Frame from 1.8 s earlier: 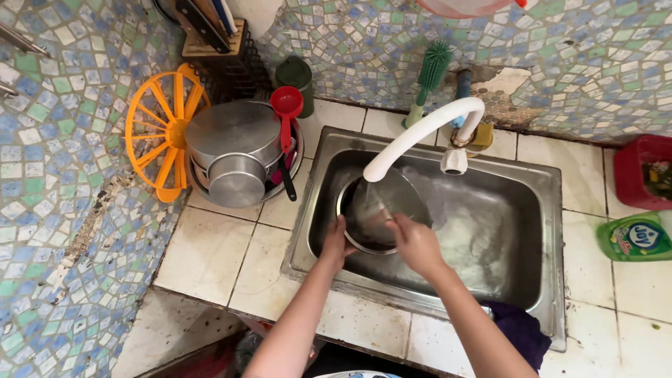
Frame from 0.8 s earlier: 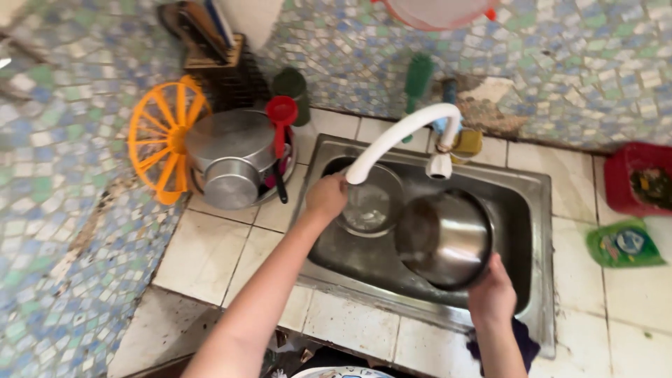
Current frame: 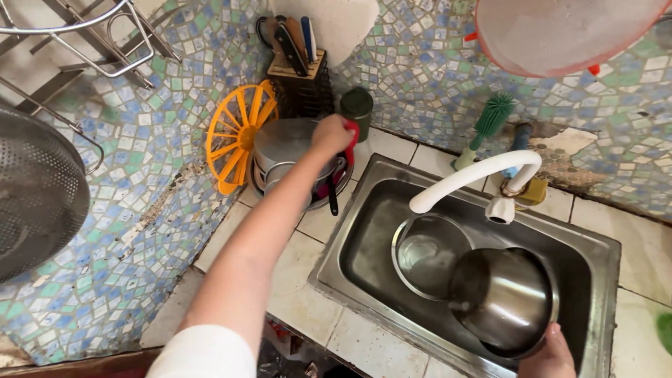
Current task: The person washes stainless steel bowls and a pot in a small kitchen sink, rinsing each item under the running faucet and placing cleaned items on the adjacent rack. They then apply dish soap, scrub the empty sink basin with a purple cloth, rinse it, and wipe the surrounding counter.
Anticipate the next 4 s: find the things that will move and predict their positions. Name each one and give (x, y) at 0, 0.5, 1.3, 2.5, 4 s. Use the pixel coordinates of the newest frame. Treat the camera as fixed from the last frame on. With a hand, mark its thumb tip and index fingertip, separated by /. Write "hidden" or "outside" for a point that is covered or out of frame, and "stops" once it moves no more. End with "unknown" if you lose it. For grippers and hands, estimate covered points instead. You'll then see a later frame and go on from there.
large stainless steel bowl: (504, 301) (506, 294) (502, 303) (497, 306) (402, 228)
red plastic measuring cup: (351, 134) (338, 158) (341, 149) (342, 134) (346, 139)
left hand: (351, 133)/(346, 128) (335, 147)/(342, 140) (337, 151)/(334, 145) (344, 152)/(350, 137) (381, 227)/(377, 189)
right hand: (555, 327)/(542, 307) (558, 320)/(543, 299) (552, 326)/(541, 308) (548, 329)/(535, 311) (377, 260)/(375, 254)

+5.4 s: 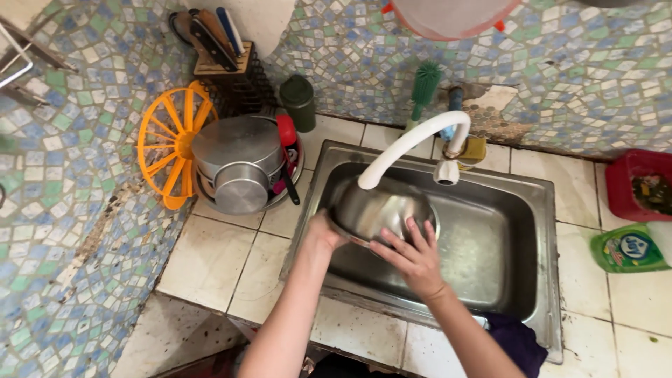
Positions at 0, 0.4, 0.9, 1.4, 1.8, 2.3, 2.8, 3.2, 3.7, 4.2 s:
large stainless steel bowl: (380, 212) (385, 190) (365, 182) (364, 185) (350, 227) (362, 221) (396, 227) (381, 227) (360, 211) (389, 220)
left hand: (337, 203)/(355, 195) (337, 183)/(361, 178) (317, 183)/(340, 172) (317, 192)/(338, 181) (301, 223)/(325, 218) (321, 212)/(337, 208) (380, 186)/(384, 192) (367, 192)/(374, 188) (312, 203)/(318, 192) (336, 174)/(359, 182)
right hand: (390, 248)/(374, 240) (371, 245)/(370, 212) (364, 218)/(360, 192) (359, 208)/(352, 180) (379, 190)/(372, 185) (413, 202)/(400, 202) (408, 217)/(416, 204) (427, 207)/(421, 199) (411, 206)/(391, 200) (383, 217)/(380, 198)

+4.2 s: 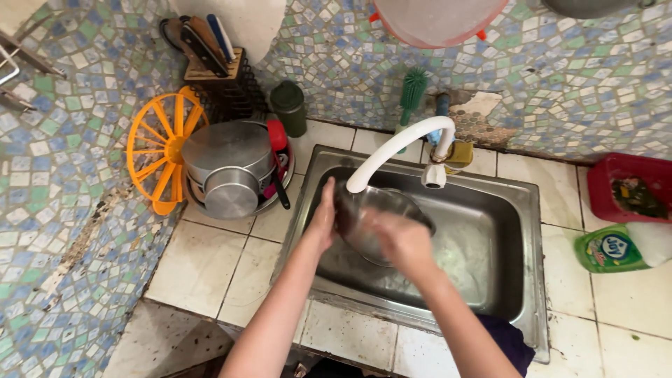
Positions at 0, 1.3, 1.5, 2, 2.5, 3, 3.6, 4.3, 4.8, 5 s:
large stainless steel bowl: (380, 225) (363, 210) (370, 213) (395, 231) (476, 259) (553, 269) (551, 265) (537, 253) (590, 253) (540, 248)
left hand: (328, 179)/(351, 187) (331, 216)/(327, 175) (339, 217)/(335, 178) (353, 220)/(353, 197) (424, 232)/(445, 238) (467, 242)/(492, 245) (513, 270)/(515, 248) (444, 230)/(485, 225) (434, 228)/(490, 235) (439, 231)/(501, 237)
right hand: (374, 221)/(371, 203) (348, 235)/(350, 229) (351, 214)/(354, 203) (396, 266)/(399, 254) (558, 262)/(534, 258) outside/(634, 275) (587, 371)/(599, 350) (641, 281)/(613, 268) outside/(654, 260) (591, 332)/(594, 325)

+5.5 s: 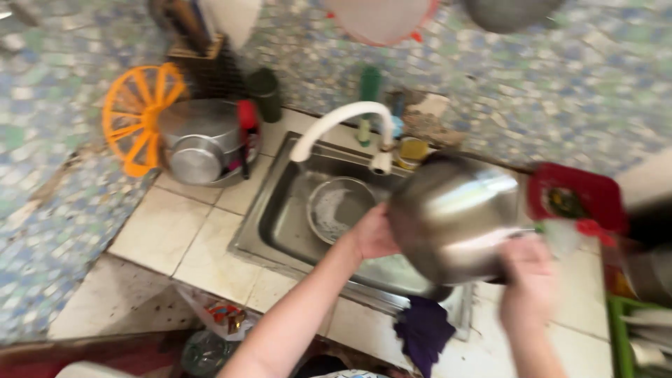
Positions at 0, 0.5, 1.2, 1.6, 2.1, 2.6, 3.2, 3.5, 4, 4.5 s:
large stainless steel bowl: (457, 218) (238, 55) (191, 108) stops
red plastic measuring cup: (247, 116) (247, 116) (247, 116) (247, 116) (247, 116) (261, 112) (251, 103) (243, 119) (247, 134) (246, 140)
left hand: (396, 191)/(426, 195) (170, 87)/(205, 92) (150, 120)/(168, 128) (154, 123)/(171, 134) (142, 134)/(124, 129) (285, 121)/(283, 99) (253, 113)/(250, 90) (245, 135)/(244, 92) (242, 153)/(245, 115) (322, 197)/(321, 190)
right hand: (508, 252)/(513, 251) (305, 53)/(298, 62) (232, 100)/(234, 107) (227, 97)/(228, 106) (213, 76)/(214, 71) (280, 228)/(276, 231) (306, 245)/(301, 246) (307, 246)/(303, 248) (321, 247)/(318, 246) (328, 241)/(327, 225)

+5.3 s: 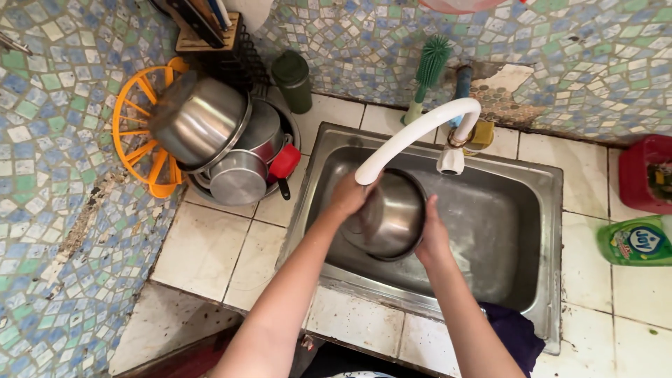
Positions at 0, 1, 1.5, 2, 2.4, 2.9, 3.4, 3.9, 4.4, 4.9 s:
smaller stainless steel bowl: (384, 214) (344, 195) (404, 220) (399, 201) (370, 198) (357, 196) (381, 217) (405, 215) (400, 201) (379, 190)
left hand: (380, 176)/(371, 178) (331, 204)/(311, 187) (357, 194)/(373, 202) (347, 172)/(358, 170) (338, 210)/(334, 168) (329, 202)/(327, 161) (348, 242)/(342, 225) (386, 235)/(378, 191) (402, 246)/(402, 247) (348, 208)/(338, 166)
right hand: (435, 197)/(410, 199) (384, 200)/(360, 195) (452, 223)/(440, 242) (372, 239)/(380, 234) (339, 257)/(339, 232) (370, 215)/(359, 199) (418, 210)/(418, 207) (434, 223)/(456, 185) (435, 218)/(452, 184) (401, 216)/(422, 193)

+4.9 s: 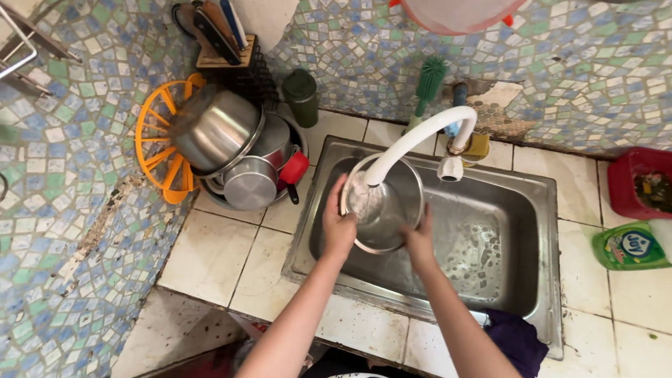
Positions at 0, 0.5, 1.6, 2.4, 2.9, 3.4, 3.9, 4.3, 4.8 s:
smaller stainless steel bowl: (382, 203) (376, 193) (367, 220) (392, 219) (388, 216) (361, 219) (390, 223) (417, 229) (382, 219)
left hand: (354, 216)/(345, 176) (350, 195)/(347, 162) (341, 219)/(339, 179) (370, 217)/(374, 214) (350, 193)/(362, 194) (317, 200)/(339, 196) (351, 206)/(365, 204) (383, 182)/(393, 202) (353, 214)/(359, 180)
right hand: (403, 227)/(423, 205) (362, 229)/(355, 224) (344, 237)/(351, 252) (425, 231)/(423, 195) (388, 253)/(381, 231) (352, 175)/(353, 165) (431, 199)/(421, 199) (402, 255)/(409, 232) (365, 233)/(364, 232)

